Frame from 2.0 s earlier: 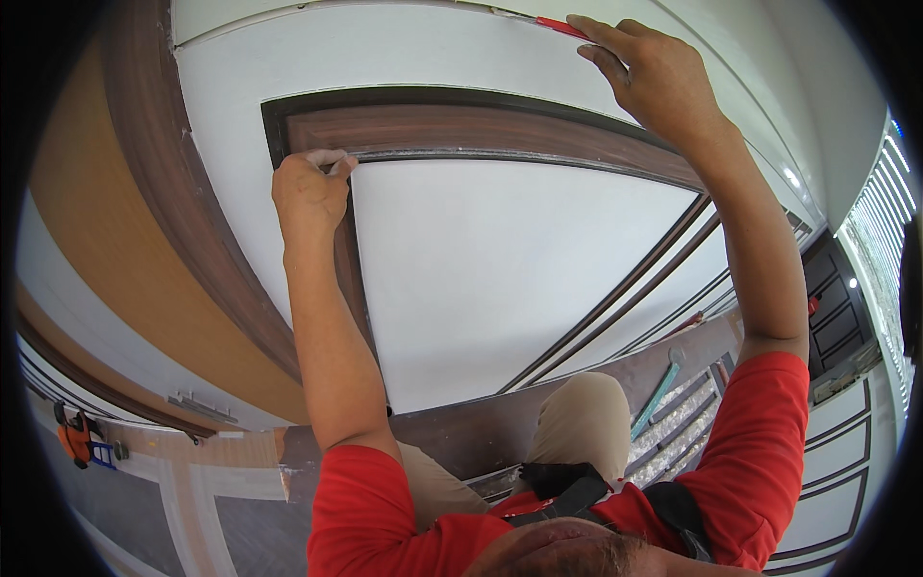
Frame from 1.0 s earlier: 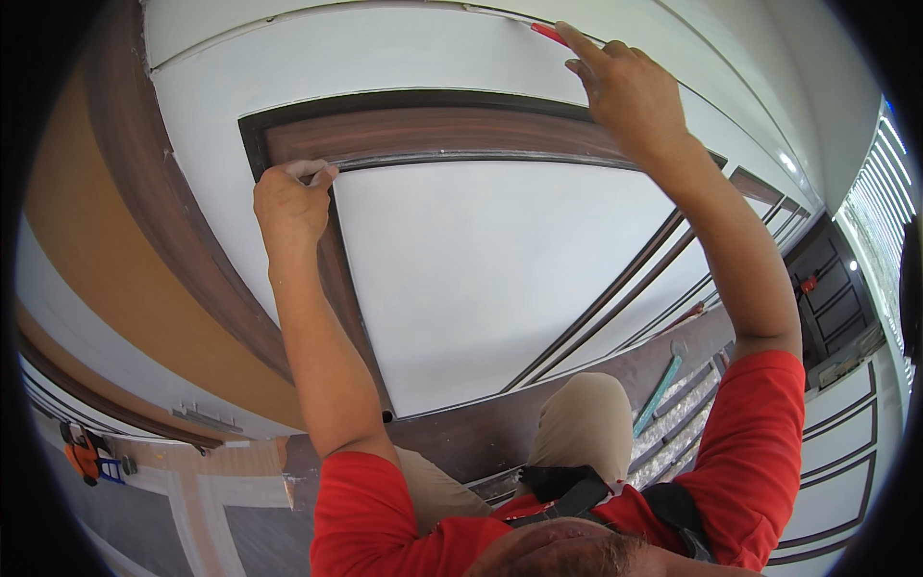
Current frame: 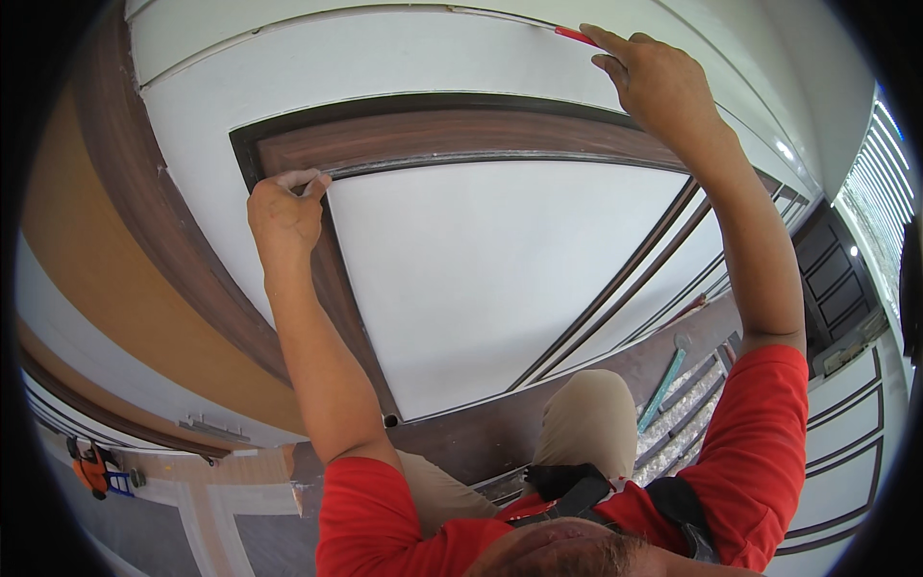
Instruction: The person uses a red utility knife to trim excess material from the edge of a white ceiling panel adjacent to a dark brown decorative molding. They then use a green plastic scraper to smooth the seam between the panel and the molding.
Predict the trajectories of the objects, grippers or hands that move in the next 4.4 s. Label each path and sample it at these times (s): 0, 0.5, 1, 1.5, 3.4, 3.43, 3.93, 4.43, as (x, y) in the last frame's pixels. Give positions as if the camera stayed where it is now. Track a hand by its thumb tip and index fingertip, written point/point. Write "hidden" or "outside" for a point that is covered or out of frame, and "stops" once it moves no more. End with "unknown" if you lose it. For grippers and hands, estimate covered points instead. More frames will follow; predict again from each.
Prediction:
red utility knife: (580, 38) (585, 51) (587, 51) (597, 55) (564, 17) (564, 17) (583, 28) (561, 15)
right hand: (605, 55)/(593, 27) (602, 76)/(596, 44) (607, 75)/(596, 43) (608, 78)/(603, 44) (589, 32)/(580, 10) (588, 31)/(580, 11) (605, 37)/(595, 17) (580, 28)/(569, 3)

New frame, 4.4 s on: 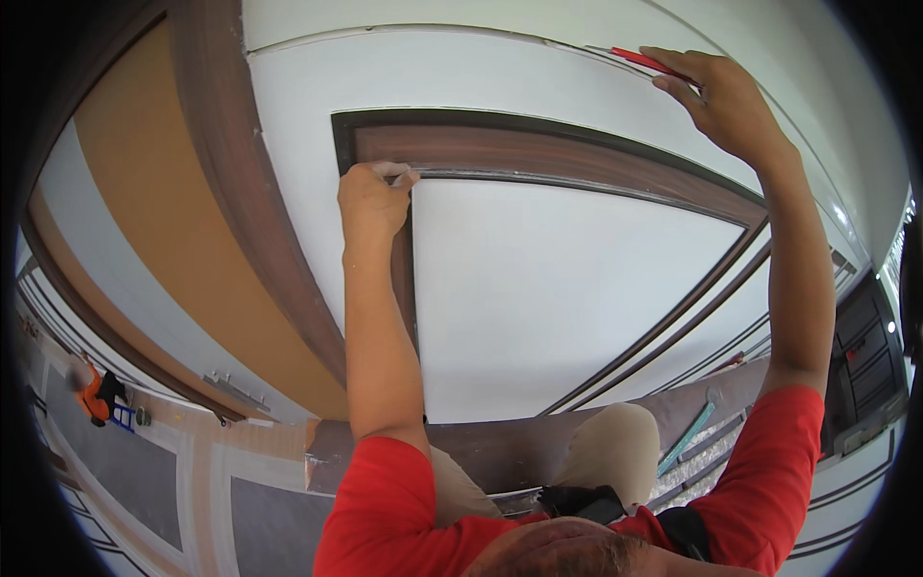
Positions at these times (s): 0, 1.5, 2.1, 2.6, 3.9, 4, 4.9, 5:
red utility knife: (645, 62) (645, 228) (610, 313) (603, 355) (591, 339) (594, 337) (591, 317) (594, 317)
thin white trim strip: hidden (599, 68) (642, 121) (536, 298) (481, 425) (473, 418) hidden hidden
left hand: (413, 173)/(401, 171) (440, 149)/(416, 129) (595, 94)/(623, 85) (514, 311)/(510, 305) (473, 425)/(465, 419) (464, 412)/(453, 404) (228, 92)/(242, 53) (212, 96)/(237, 52)
right hand: (660, 77)/(652, 52) (662, 254)/(652, 221) (618, 328)/(604, 309) (613, 359)/(609, 355) (601, 343)/(596, 335) (603, 341)/(599, 333) (602, 324)/(597, 310) (603, 324)/(598, 310)

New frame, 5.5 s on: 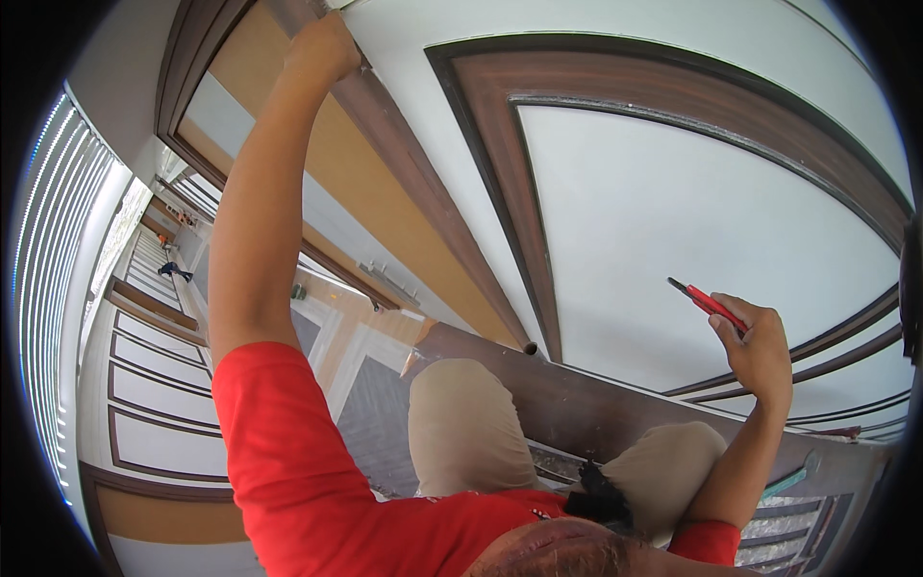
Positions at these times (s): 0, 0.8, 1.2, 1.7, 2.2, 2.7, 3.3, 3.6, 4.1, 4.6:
red utility knife: (710, 304) (708, 301) (715, 302) (727, 300) (757, 309) (716, 307) (721, 388) (731, 513) (733, 528) hidden
long teal straightedge: (785, 483) (785, 483) (785, 483) (785, 483) (785, 483) (785, 483) (785, 483) (785, 483) (778, 512) hidden
left hand: (340, 52)/(338, 15) (350, 51)/(347, 15) (345, 39)/(338, 16) (539, 59)/(520, 53) (717, 123)/(703, 102) (733, 149)/(730, 116) (757, 171)/(751, 115) (764, 194)/(766, 134) (775, 223)/(787, 151) (787, 236)/(799, 151)
right hand: (719, 319)/(721, 300) (715, 316)/(715, 301) (720, 318)/(721, 302) (729, 317)/(734, 298) (758, 330)/(757, 321) (718, 332)/(716, 330) (721, 408)/(721, 401) (721, 499)/(721, 515) (718, 525)/(722, 534) (833, 520)/(826, 537)

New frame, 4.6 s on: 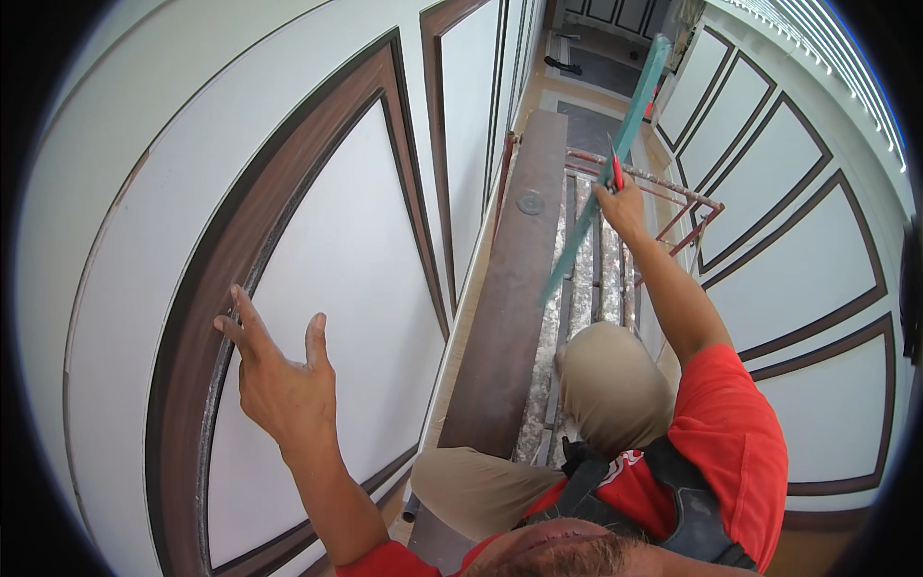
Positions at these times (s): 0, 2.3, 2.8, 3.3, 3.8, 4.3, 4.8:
red utility knife: (617, 173) (516, 97) (548, 89) (538, 73) (486, 59) (503, 25) (475, 17)
long teal straightedge: (610, 173) (467, 133) (486, 131) (462, 121) (390, 137) (374, 86) (339, 91)
left hand: (312, 319)/(233, 283) (278, 388)/(266, 381) (315, 383)/(276, 414) (398, 397)/(343, 336) (445, 153)/(358, 146) (375, 117)/(356, 114) (299, 138)/(277, 149)
right hand: (598, 187)/(613, 190) (495, 98)/(499, 101) (526, 90)/(529, 95) (517, 68)/(519, 73) (463, 53)/(456, 58) (473, 39)/(481, 39) (451, 25)/(450, 1)

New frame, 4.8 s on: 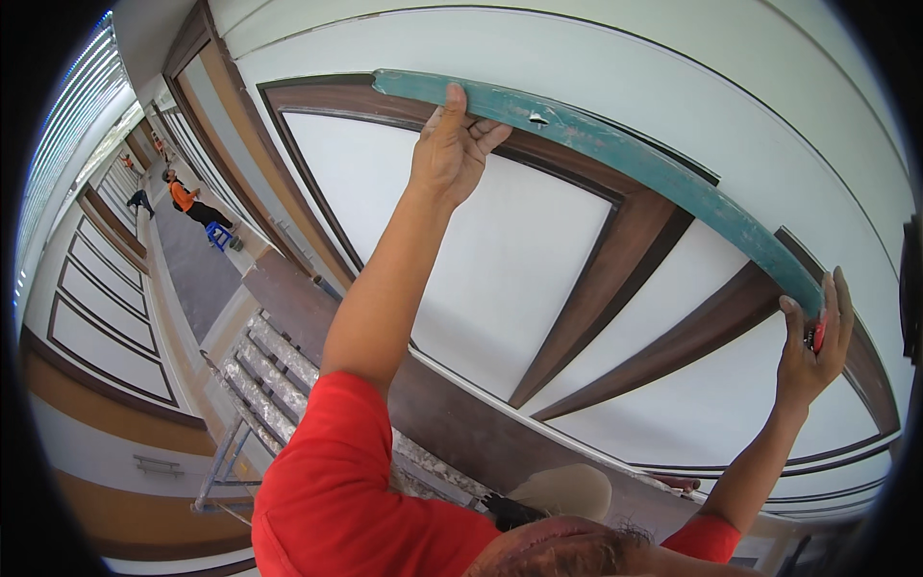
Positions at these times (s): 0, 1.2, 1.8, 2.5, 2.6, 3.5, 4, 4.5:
red utility knife: (818, 333) (797, 213) (804, 206) (818, 210) (821, 219) (819, 226) (819, 214) (812, 219)
long teal straightedge: (635, 157) (578, 66) (565, 46) (600, 48) (601, 53) (592, 57) (575, 47) (572, 49)
left hand: (450, 85)/(486, 90) (472, 48)/(388, 56) (504, 47)/(393, 36) (504, 41)/(398, 29) (510, 47)/(406, 33) (483, 55)/(384, 43) (484, 51)/(384, 45) (490, 50)/(391, 43)
right hand: (796, 297)/(827, 272) (800, 214)/(811, 174) (794, 195)/(813, 168) (805, 197)/(823, 173) (814, 209)/(827, 180) (805, 212)/(832, 187) (807, 198)/(830, 178) (808, 212)/(820, 183)

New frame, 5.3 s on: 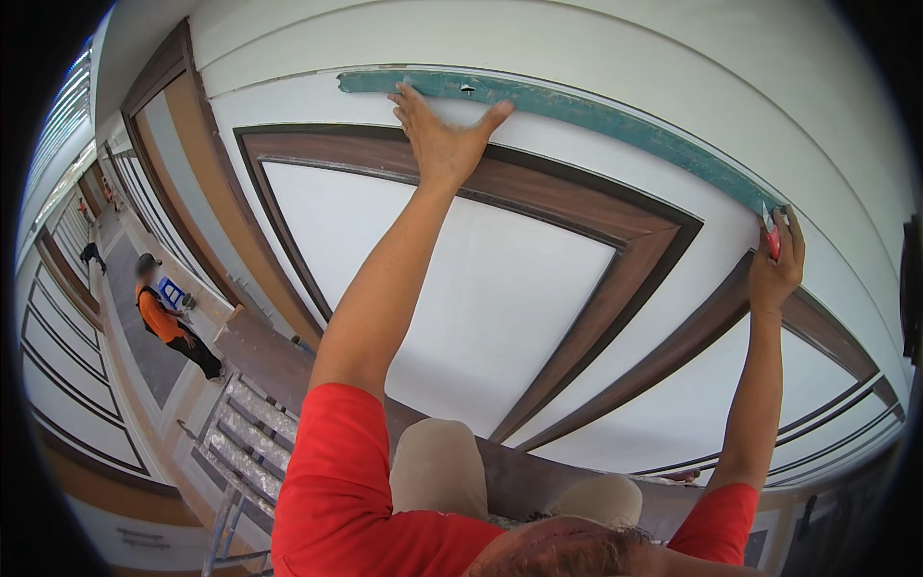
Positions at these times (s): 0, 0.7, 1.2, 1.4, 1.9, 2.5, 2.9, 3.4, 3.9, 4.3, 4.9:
red utility knife: (772, 238) (765, 252) (754, 257) (759, 255) (756, 251) (757, 253) (761, 253) (769, 250) stops
long teal straightedge: (584, 113) (611, 129) (624, 136) (625, 132) (620, 131) (619, 130) (623, 129) (607, 124) (593, 120) (594, 119) (603, 123)
left hand: (513, 111)/(401, 91) (494, 113)/(377, 98) (478, 107)/(367, 98) (485, 108)/(373, 94) (485, 105)/(373, 95) unknown
right hand: (772, 236)/(778, 208) (753, 228)/(769, 211) (751, 228)/(767, 216) (755, 226)/(770, 216) (751, 226)/(766, 217) (753, 227)/(769, 219) (756, 227)/(771, 218) (759, 226)/(771, 218) (769, 235)/(772, 214) (763, 227)/(771, 215) (766, 235)/(773, 216)

